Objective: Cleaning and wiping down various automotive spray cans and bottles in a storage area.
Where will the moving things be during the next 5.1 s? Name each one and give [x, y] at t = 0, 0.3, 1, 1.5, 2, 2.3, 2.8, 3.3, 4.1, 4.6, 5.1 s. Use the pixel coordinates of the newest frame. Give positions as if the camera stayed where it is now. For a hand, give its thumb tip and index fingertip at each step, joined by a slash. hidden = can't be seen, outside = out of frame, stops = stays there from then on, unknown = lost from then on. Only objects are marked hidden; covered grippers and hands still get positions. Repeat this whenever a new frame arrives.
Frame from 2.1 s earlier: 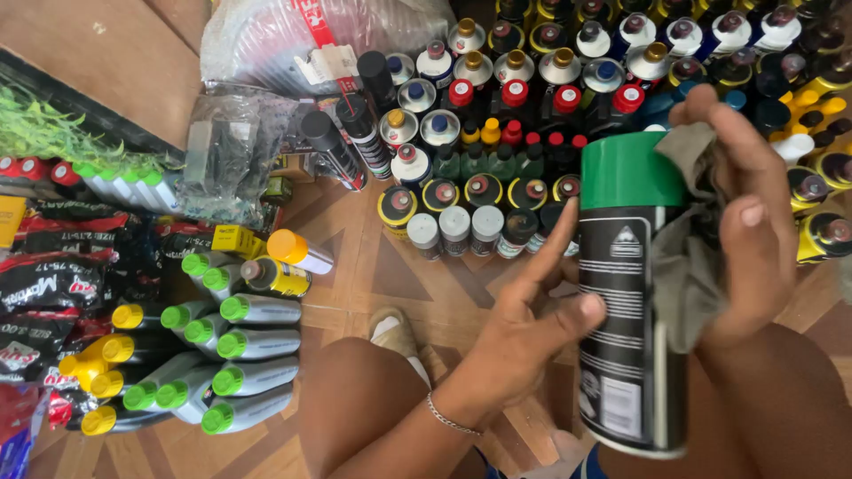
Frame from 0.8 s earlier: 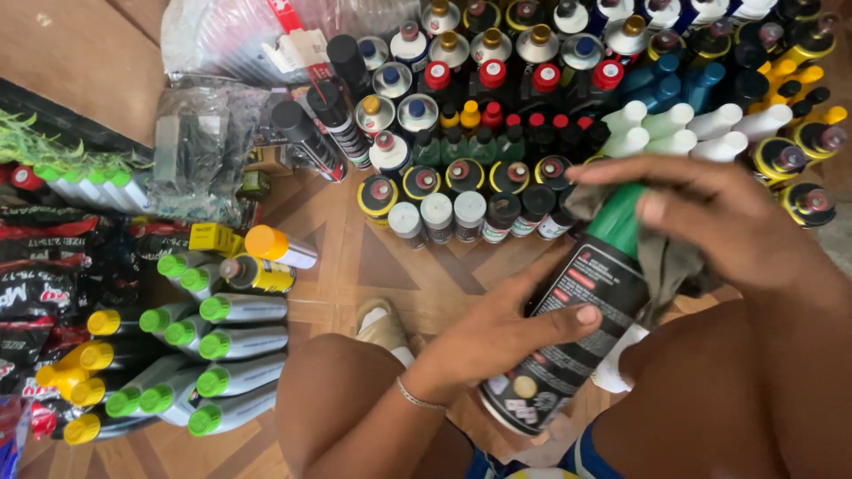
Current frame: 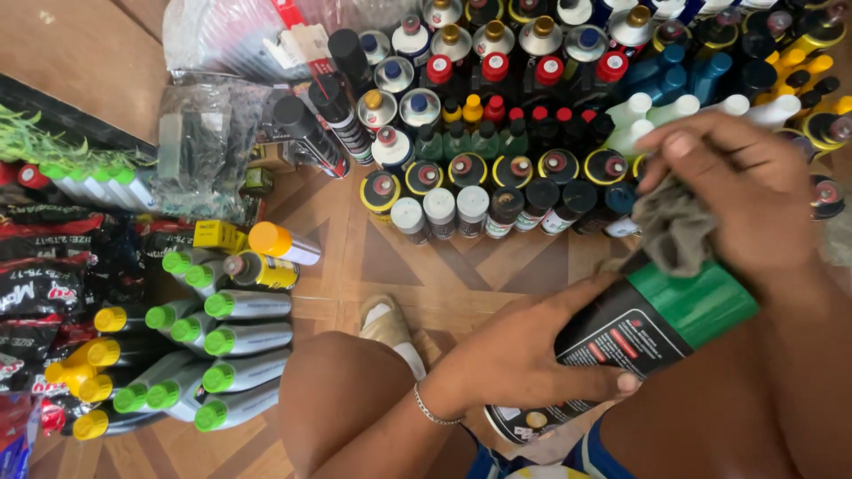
black spray can with green cap: [623, 346] [644, 338] [597, 295] [600, 307] [626, 318] [603, 315] [423, 212] [545, 267] [474, 240] [442, 214] [374, 212]
grey wiping cloth: [674, 226] [743, 194] [691, 218] [689, 256] [756, 182] [692, 172] [476, 312] [569, 218] [531, 280] [543, 267] [553, 282]
left hand: [627, 396]/[615, 279] [657, 392]/[626, 283] [613, 355]/[583, 230] [616, 379]/[586, 240] [653, 375]/[613, 237] [604, 314]/[590, 241] [386, 203]/[440, 192] [512, 241]/[539, 215] [429, 211]/[482, 202] [394, 195]/[445, 182] [337, 237]/[375, 200]
right hand: [676, 141]/[650, 155] [841, 97]/[803, 109] [705, 162]/[663, 158] [711, 218]/[657, 225] [780, 157]/[729, 162] [722, 185]/[710, 160] [492, 378]/[470, 319] [572, 227]/[575, 134] [513, 312]/[499, 239] [513, 318]/[512, 202] [541, 323]/[532, 264]

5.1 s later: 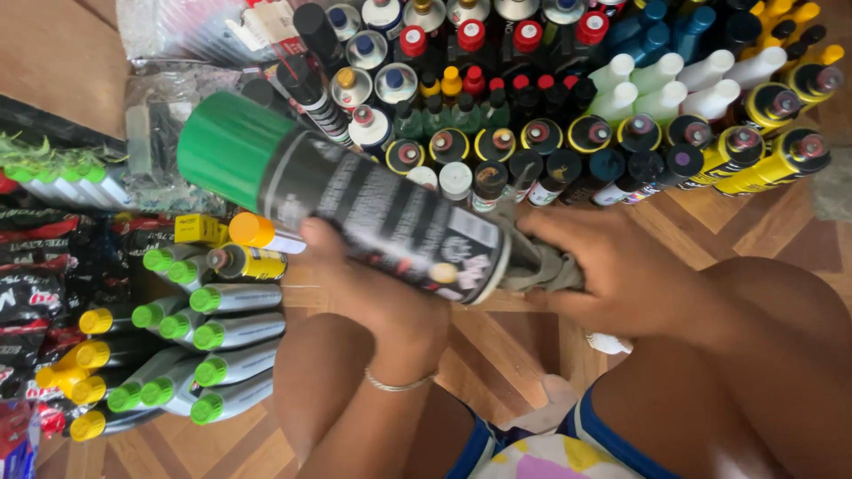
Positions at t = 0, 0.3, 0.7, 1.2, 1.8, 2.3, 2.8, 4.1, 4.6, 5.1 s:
black spray can with green cap: [349, 200] [362, 200] [377, 203] [397, 204] [464, 187] [579, 216] [701, 200] [704, 185] stops
grey wiping cloth: [539, 262] [517, 336] [527, 276] [516, 309] [565, 171] [675, 167] [753, 183] hidden hidden [705, 190]
tall black and red cleaner spray can: [264, 96] [264, 96] [264, 96] [264, 96] [264, 96] [264, 96] [264, 96] [277, 130] [288, 136] [180, 72]
left hand: [310, 228]/[350, 186] [325, 243]/[361, 196] [316, 200]/[361, 159] [332, 195]/[398, 170] [420, 175]/[447, 152] [592, 279]/[551, 178] [561, 273]/[560, 197] [261, 121]/[233, 89] [294, 141]/[255, 107] [77, 36]/[30, 7]
right hand: [529, 304]/[517, 245] [517, 350]/[488, 291] [515, 299]/[514, 242] [512, 351]/[495, 272] [561, 249]/[572, 124] [632, 226]/[629, 124] [731, 230]/[733, 143] unknown

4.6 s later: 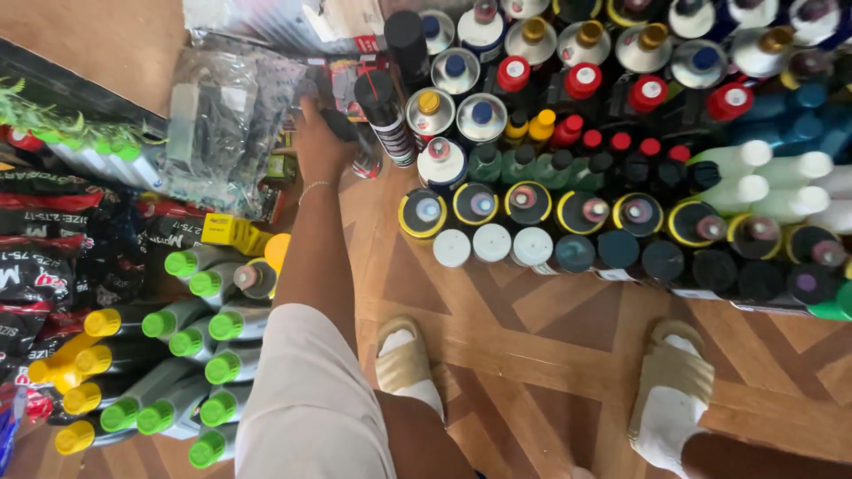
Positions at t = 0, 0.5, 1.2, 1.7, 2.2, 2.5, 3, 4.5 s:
grey wiping cloth: hidden outside outside [698, 396] [765, 340] [796, 301] outside outside
tall black and red cleaner spray can: [349, 140] [255, 68] [481, 310] [591, 371] [733, 315] [826, 323] outside outside
left hand: [353, 144]/[319, 100] [143, 20]/outside [300, 289]/[483, 213] [375, 231]/[564, 210] [638, 321]/[632, 203] [654, 359]/[644, 204] [786, 464]/[695, 252] outside/[706, 262]

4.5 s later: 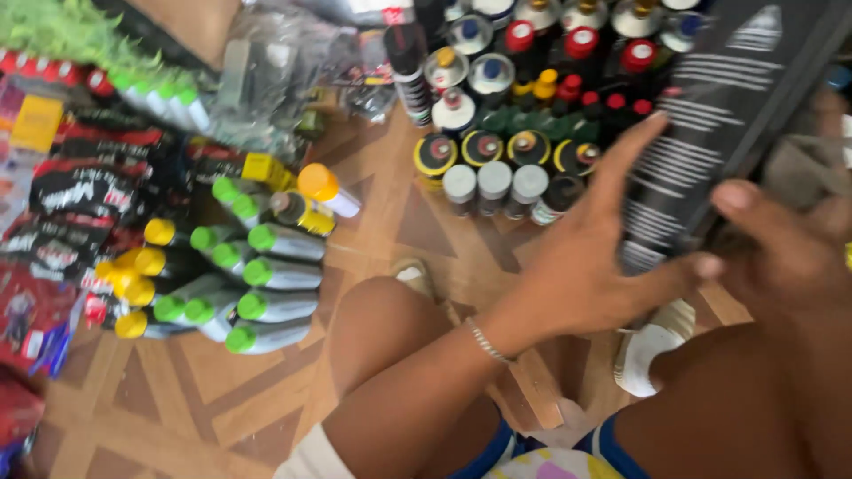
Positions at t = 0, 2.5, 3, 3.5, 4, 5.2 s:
grey wiping cloth: [796, 180] hidden hidden hidden hidden outside
tall black and red cleaner spray can: [719, 126] hidden hidden hidden [600, 192] [617, 249]
thin red spray straw: hidden [526, 271] [521, 262] [508, 273] hidden outside
right hand: [715, 193]/[751, 89] [534, 312]/[526, 287] [519, 278]/[523, 270] [521, 284]/[522, 276] [651, 245]/[646, 225] [841, 352]/outside

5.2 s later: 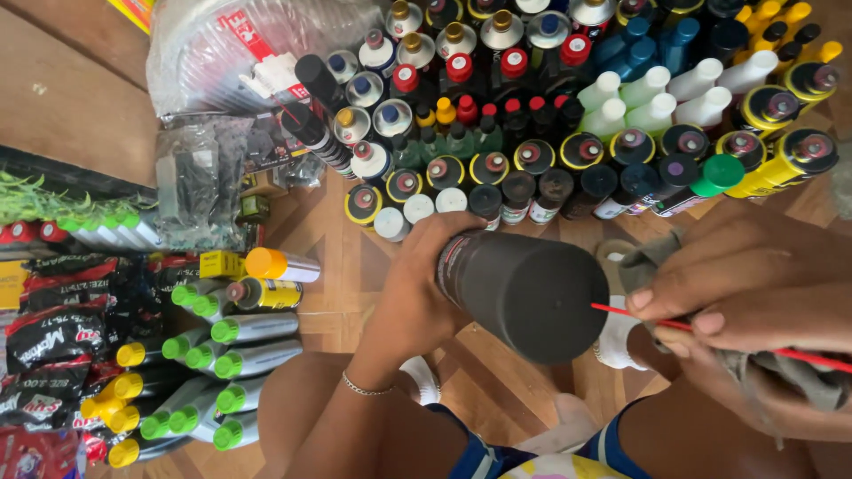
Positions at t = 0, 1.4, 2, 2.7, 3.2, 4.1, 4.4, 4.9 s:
grey wiping cloth: [745, 339] [726, 350] [720, 319] [722, 311] [686, 301] [737, 318] [730, 316] [694, 329]
tall black and red cleaner spray can: [486, 279] [482, 266] [479, 263] [478, 259] [472, 253] [482, 276] [481, 274] [471, 260]
thin red spray straw: [726, 335] [712, 331] [709, 305] [723, 287] [722, 289] [726, 287] [720, 285] [738, 323]
left hand: [489, 302]/[479, 224] [478, 287]/[464, 219] [473, 283]/[460, 219] [473, 279]/[453, 215] [460, 271]/[441, 211] [484, 283]/[453, 217] [481, 282]/[450, 217] [462, 271]/[432, 212]
right hand: [679, 330]/[688, 310] [636, 328]/[645, 299] [640, 313]/[667, 277] [641, 295]/[643, 266] [629, 298]/[616, 247] [638, 322]/[663, 283] [630, 315]/[658, 277] [629, 328]/[617, 276]

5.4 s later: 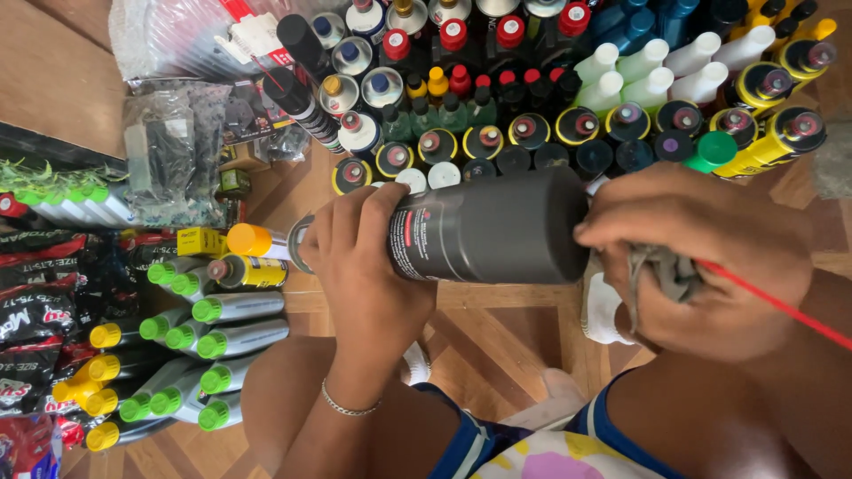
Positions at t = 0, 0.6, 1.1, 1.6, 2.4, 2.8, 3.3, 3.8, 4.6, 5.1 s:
grey wiping cloth: [666, 273] [652, 255] [667, 250] [586, 271] [528, 271] [528, 277] [535, 294] [537, 305] [520, 268] [526, 275]
tall black and red cleaner spray can: [439, 233] [436, 231] [468, 195] [467, 226] [467, 226] [457, 228] [446, 223] [434, 215] stops
thin red spray straw: [745, 286] [738, 253] [713, 184] [562, 235] [485, 236] [472, 253] [464, 249] [457, 239] [477, 252] [464, 246]
left hand: [422, 252]/[404, 188] [418, 248]/[400, 188] [501, 271]/[438, 188] [438, 206]/[441, 179] [440, 195]/[430, 180] [423, 191]/[425, 178] [407, 179]/[417, 170] [394, 176]/[398, 165] [426, 196]/[392, 156] [403, 191]/[396, 159]
right hand: [633, 261]/[593, 228] [618, 232]/[599, 215] [641, 218]/[658, 189] [539, 290]/[524, 225] [499, 285]/[488, 163] [512, 288]/[460, 198] [519, 303]/[457, 224] [519, 315]/[469, 244] [473, 289]/[461, 191] [475, 281]/[463, 187]

